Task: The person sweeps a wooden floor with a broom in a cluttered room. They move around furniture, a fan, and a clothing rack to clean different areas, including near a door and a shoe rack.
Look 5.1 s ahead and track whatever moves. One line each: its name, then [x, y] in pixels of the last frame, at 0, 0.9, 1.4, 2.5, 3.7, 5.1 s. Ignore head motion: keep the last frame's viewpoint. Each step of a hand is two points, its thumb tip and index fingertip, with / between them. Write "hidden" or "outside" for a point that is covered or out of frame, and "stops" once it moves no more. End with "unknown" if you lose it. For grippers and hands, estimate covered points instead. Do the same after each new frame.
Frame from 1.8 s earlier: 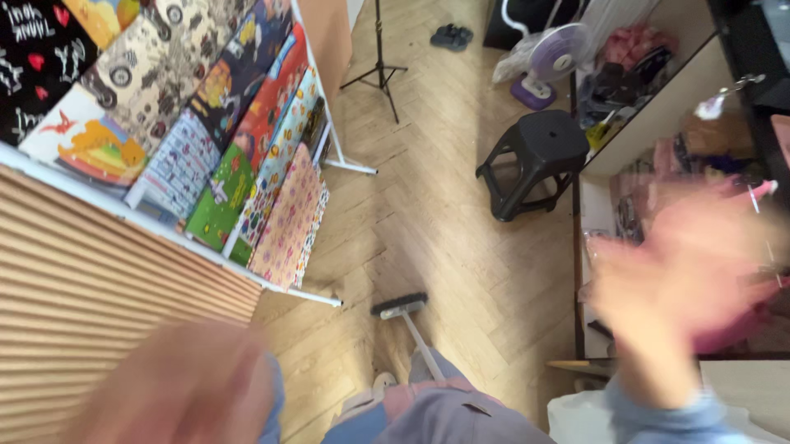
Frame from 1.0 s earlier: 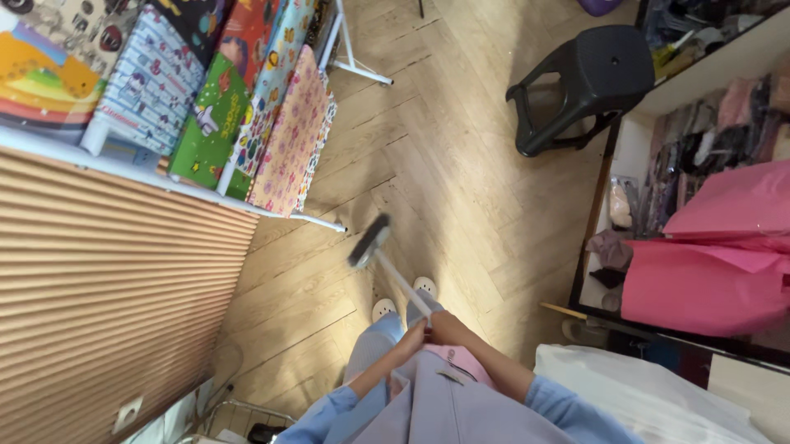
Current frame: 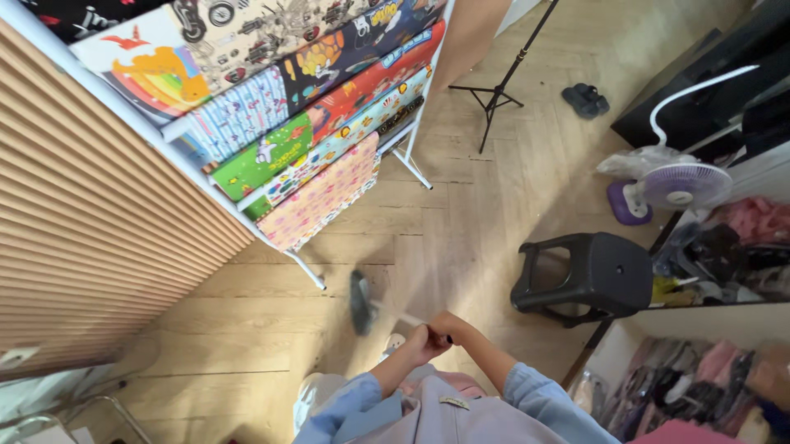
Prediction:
broom with white handle and dark bristles: [393, 312] [386, 274] [497, 248] [405, 216] [426, 202] [429, 284]
left hand: [439, 322]/[447, 327] [434, 295]/[450, 319] [454, 285]/[465, 297] [409, 237]/[409, 245] [424, 229]/[422, 232] [432, 256]/[453, 239]
right hand: [421, 331]/[426, 340] [414, 320]/[419, 322] [520, 286]/[526, 299] [449, 247]/[457, 250] [461, 225]/[455, 219] [407, 261]/[402, 263]

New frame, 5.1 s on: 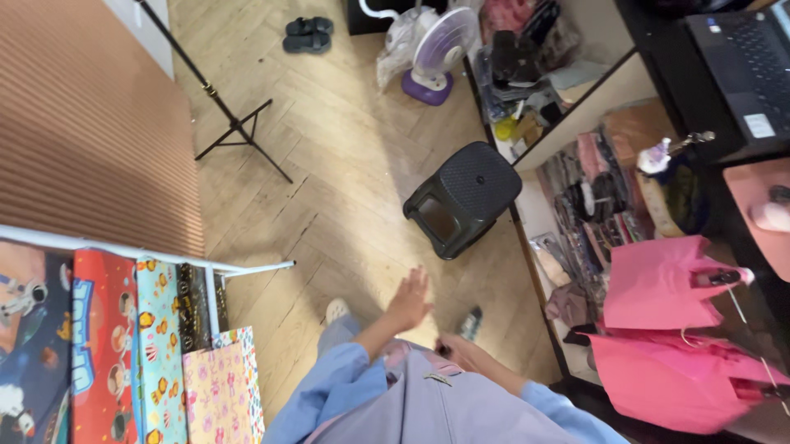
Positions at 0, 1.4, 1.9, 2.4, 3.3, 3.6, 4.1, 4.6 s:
broom with white handle and dark bristles: [464, 333] [329, 168] [344, 172] [355, 172] [392, 162] [435, 157] [465, 189] [415, 132]
left hand: [434, 306]/[429, 274] [366, 232]/[360, 208] [364, 229]/[362, 206] [364, 223]/[365, 200] [401, 221]/[400, 200] [430, 205]/[431, 187] [448, 217]/[444, 203] [453, 195]/[444, 176]
right hand: [427, 338]/[427, 345] [338, 189]/[325, 195] [327, 166]/[315, 170] [348, 194]/[339, 194] [395, 212]/[387, 202] [428, 212]/[426, 205] [431, 173]/[416, 171] [425, 144]/[415, 155]

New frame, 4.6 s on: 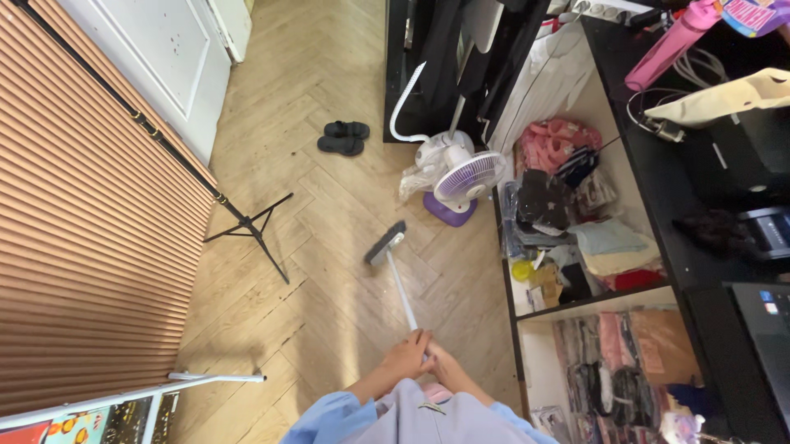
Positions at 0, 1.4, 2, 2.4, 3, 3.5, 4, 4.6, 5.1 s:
broom with white handle and dark bristles: [399, 286] [382, 221] [358, 238] [336, 199] [302, 247] [291, 183] [300, 137] [288, 192] [274, 129]
black tripod stand: [160, 138] [160, 138] [160, 138] [160, 138] [160, 138] [135, 134] [119, 159] [120, 229] [112, 231]
left hand: [436, 358]/[430, 329] [393, 299]/[392, 271] [372, 266]/[372, 262] [362, 252]/[363, 239] [150, 145]/[110, 139] [145, 143]/[111, 144] [132, 168]/[127, 164] [132, 260]/[126, 257] [154, 271]/[128, 284]
right hand: [403, 313]/[390, 325] [367, 247]/[361, 251] [336, 228]/[323, 237] [340, 231]/[334, 241] [329, 247]/[335, 252] [300, 181]/[309, 185] [315, 138]/[319, 138] [315, 167]/[311, 173] [290, 136]/[296, 132]

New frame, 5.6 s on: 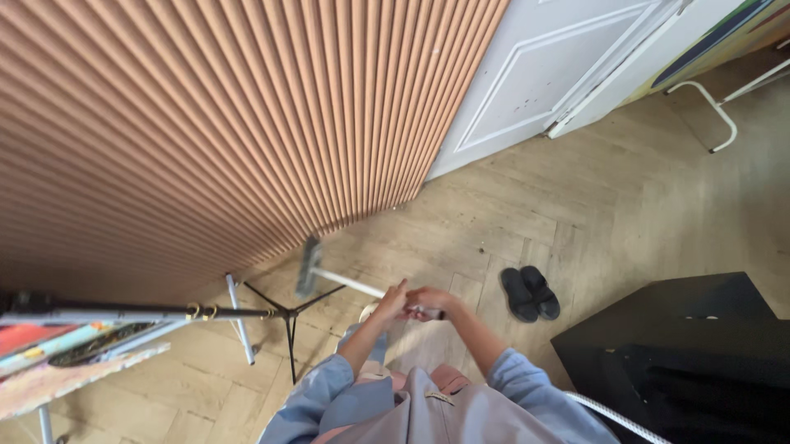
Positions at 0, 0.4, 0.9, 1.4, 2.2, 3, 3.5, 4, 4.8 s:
broom with white handle and dark bristles: [353, 284] [368, 261] [430, 222] [409, 247] [505, 234] [492, 253] [580, 226] [580, 218] [572, 205]
left hand: [409, 276]/[415, 292] [408, 266]/[417, 276] [427, 253]/[435, 263] [426, 273]/[441, 256] [523, 270]/[534, 261] [516, 278]/[517, 272] [523, 277]/[523, 275] [552, 267]/[561, 249] [562, 259]/[583, 240]
right hand: [404, 306]/[399, 307] [387, 282]/[384, 290] [412, 269]/[421, 265] [440, 283]/[436, 284] [509, 276]/[510, 281] [531, 286]/[531, 289] [592, 239]/[600, 249] [585, 244]/[582, 250] [575, 209]/[577, 217]

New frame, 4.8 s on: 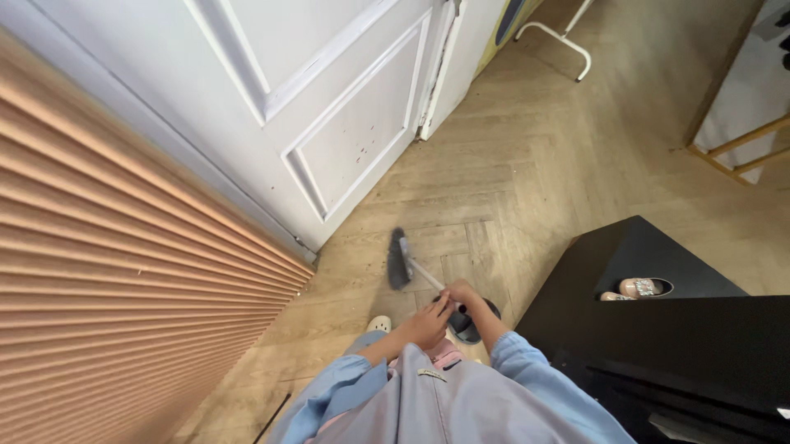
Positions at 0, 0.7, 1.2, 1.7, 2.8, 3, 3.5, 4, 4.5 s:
broom with white handle and dark bristles: [425, 274] [396, 262] [371, 260] [434, 172] [432, 200] [448, 182] [496, 140] [459, 175] [464, 147]
left hand: [443, 328]/[454, 300] [419, 320]/[443, 306] [415, 291]/[420, 283] [452, 231]/[469, 209] [486, 229]/[507, 211] [486, 225]/[505, 205] [489, 223]/[509, 207] [498, 236]/[518, 223] [489, 216]/[506, 200]
right hand: [423, 289]/[429, 293] [423, 286]/[418, 290] [385, 266]/[381, 265] [437, 182]/[444, 190] [479, 209]/[480, 204] [496, 191]/[499, 189] [518, 162]/[526, 167] [502, 216]/[503, 215] [494, 175]/[500, 182]

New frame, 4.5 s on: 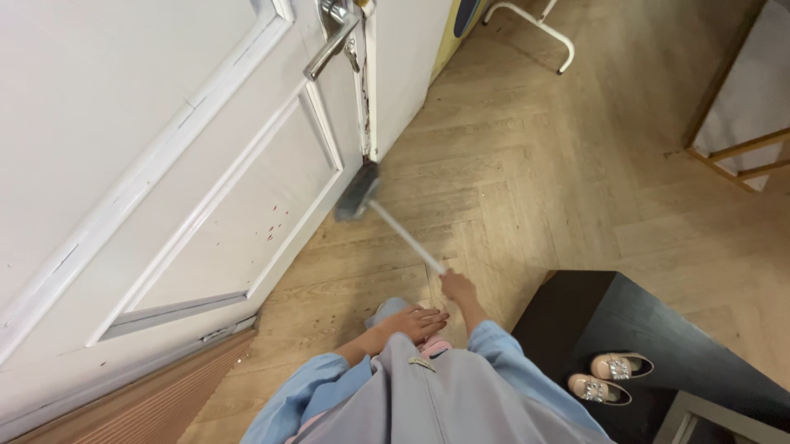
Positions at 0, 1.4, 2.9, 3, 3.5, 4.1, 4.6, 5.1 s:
broom with white handle and dark bristles: [401, 232] [501, 236] [441, 326] [427, 343] [463, 295] [481, 308] [470, 304] [452, 330]
left hand: [424, 343]/[443, 323] [435, 348]/[458, 328] [387, 330]/[423, 340] [380, 327]/[415, 338] [396, 311]/[433, 317] [408, 310]/[435, 336] [405, 303]/[429, 330] [382, 326]/[403, 357]
right hand: [437, 271]/[446, 273] [523, 273]/[523, 265] [408, 348]/[407, 357] [398, 340]/[399, 349] [449, 291]/[443, 287] [436, 303]/[433, 293] [434, 294]/[431, 289] [411, 315]/[400, 313]

